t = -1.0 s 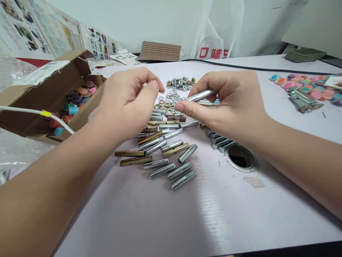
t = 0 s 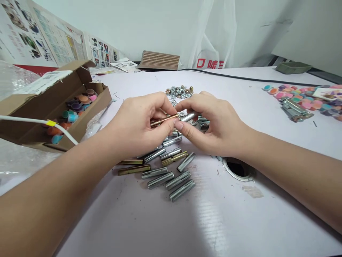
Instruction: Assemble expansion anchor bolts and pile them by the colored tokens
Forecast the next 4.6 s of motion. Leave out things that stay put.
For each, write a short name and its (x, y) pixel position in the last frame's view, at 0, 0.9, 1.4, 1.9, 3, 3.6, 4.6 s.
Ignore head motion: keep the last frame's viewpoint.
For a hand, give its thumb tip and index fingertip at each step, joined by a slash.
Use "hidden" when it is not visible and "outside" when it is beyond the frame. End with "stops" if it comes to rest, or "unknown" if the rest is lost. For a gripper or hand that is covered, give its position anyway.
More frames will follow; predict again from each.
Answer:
copper-colored threaded bolt: (162, 121) (164, 126) (161, 131) (175, 107) (189, 108) (206, 111) (181, 72)
silver expansion sleeve: (189, 116) (191, 117) (188, 123) (208, 99) (212, 101) (198, 112) (177, 76)
left hand: (173, 124)/(173, 121) (167, 136)/(176, 118) (165, 135)/(176, 106) (162, 91)/(168, 99) (187, 116)/(189, 100) (186, 123)/(194, 118) (170, 93)/(174, 92)
right hand: (177, 125)/(175, 118) (176, 128)/(175, 130) (176, 133)/(174, 136) (189, 107)/(189, 112) (200, 112)/(190, 96) (184, 117)/(190, 109) (189, 117)/(189, 115)

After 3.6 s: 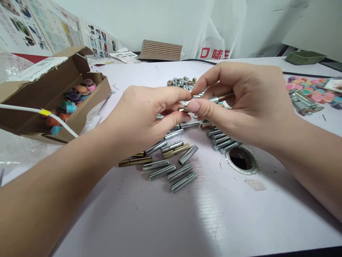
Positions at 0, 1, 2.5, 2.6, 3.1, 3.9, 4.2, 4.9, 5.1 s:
copper-colored threaded bolt: (211, 101) (185, 55) (191, 72) (193, 72) (190, 71) (194, 73) (193, 73) (159, 54) (157, 56)
silver expansion sleeve: (200, 104) (175, 64) (182, 76) (184, 76) (183, 75) (188, 79) (184, 83) (161, 71) (160, 71)
flat silver washer: hidden hidden hidden (203, 80) (213, 60) (202, 68) (194, 69) (159, 55) (157, 54)
left hand: (188, 113)/(197, 109) (173, 80)/(176, 80) (177, 86)/(176, 90) (178, 85)/(178, 92) (180, 86)/(177, 103) (190, 86)/(184, 107) (191, 99)/(192, 92) (179, 81)/(176, 92) (179, 83)/(175, 92)
right hand: (187, 107)/(194, 98) (192, 109)/(191, 108) (202, 78)/(202, 71) (203, 76)/(200, 74) (211, 55)/(210, 67) (204, 58)/(197, 80) (197, 51)/(198, 87) (199, 85)/(200, 88) (189, 100)/(188, 101)

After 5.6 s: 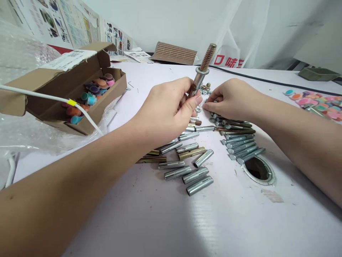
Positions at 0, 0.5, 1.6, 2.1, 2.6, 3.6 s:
copper-colored threaded bolt: (202, 71) (218, 94) (212, 94) (212, 96) (213, 94) (181, 62)
silver expansion sleeve: (197, 84) (206, 102) (203, 102) (203, 103) (204, 101) (178, 73)
flat silver washer: (202, 70) (217, 96) (213, 94) (213, 96) (214, 94) (182, 59)
silver split lock washer: hidden (241, 72) (232, 79) (230, 83) (211, 73) (183, 58)
left hand: (203, 95)/(199, 105) (201, 111)/(198, 120) (198, 113)/(194, 122) (199, 112)/(194, 123) (200, 113)/(194, 124) (182, 85)/(179, 95)
right hand: (205, 107)/(210, 110) (246, 64)/(232, 86) (229, 71)/(222, 90) (229, 71)/(220, 89) unknown

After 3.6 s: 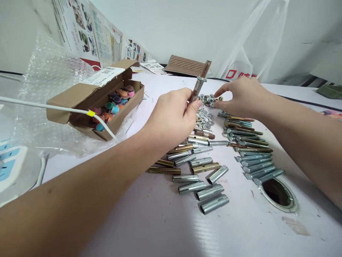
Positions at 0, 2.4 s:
copper-colored threaded bolt: (200, 81) (211, 99)
silver expansion sleeve: (196, 91) (205, 104)
flat silver washer: (201, 79) (214, 98)
silver split lock washer: (202, 78) (215, 97)
left hand: (199, 102)/(195, 110) (203, 113)/(194, 130)
right hand: (213, 106)/(214, 101) (236, 80)/(226, 92)

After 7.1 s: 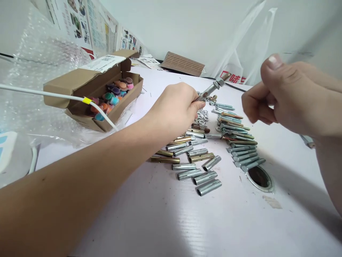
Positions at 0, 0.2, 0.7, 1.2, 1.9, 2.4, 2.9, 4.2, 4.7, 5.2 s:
copper-colored threaded bolt: (212, 88) (214, 90) (207, 98) (259, 113) (313, 128) hidden hidden hidden hidden hidden
silver expansion sleeve: (206, 93) (208, 94) (203, 101) hidden hidden hidden hidden hidden hidden hidden
brass-colored threaded bolt: hidden hidden hidden hidden hidden hidden hidden (189, 92) (190, 85) (196, 78)
left hand: (204, 104)/(197, 118) (207, 104)/(198, 119) (212, 107)/(199, 120) (215, 115)/(204, 125) (221, 119)/(210, 119) (212, 118)/(214, 122) (195, 106)/(205, 93) (203, 97)/(194, 101) (204, 87)/(195, 104) (207, 72)/(200, 107)
right hand: (265, 53)/(255, 119) (274, 41)/(240, 94) (238, 79)/(227, 81) (226, 88)/(243, 109) (316, 130)/(311, 129) (303, 133)/(306, 131) (233, 116)/(233, 118) unknown

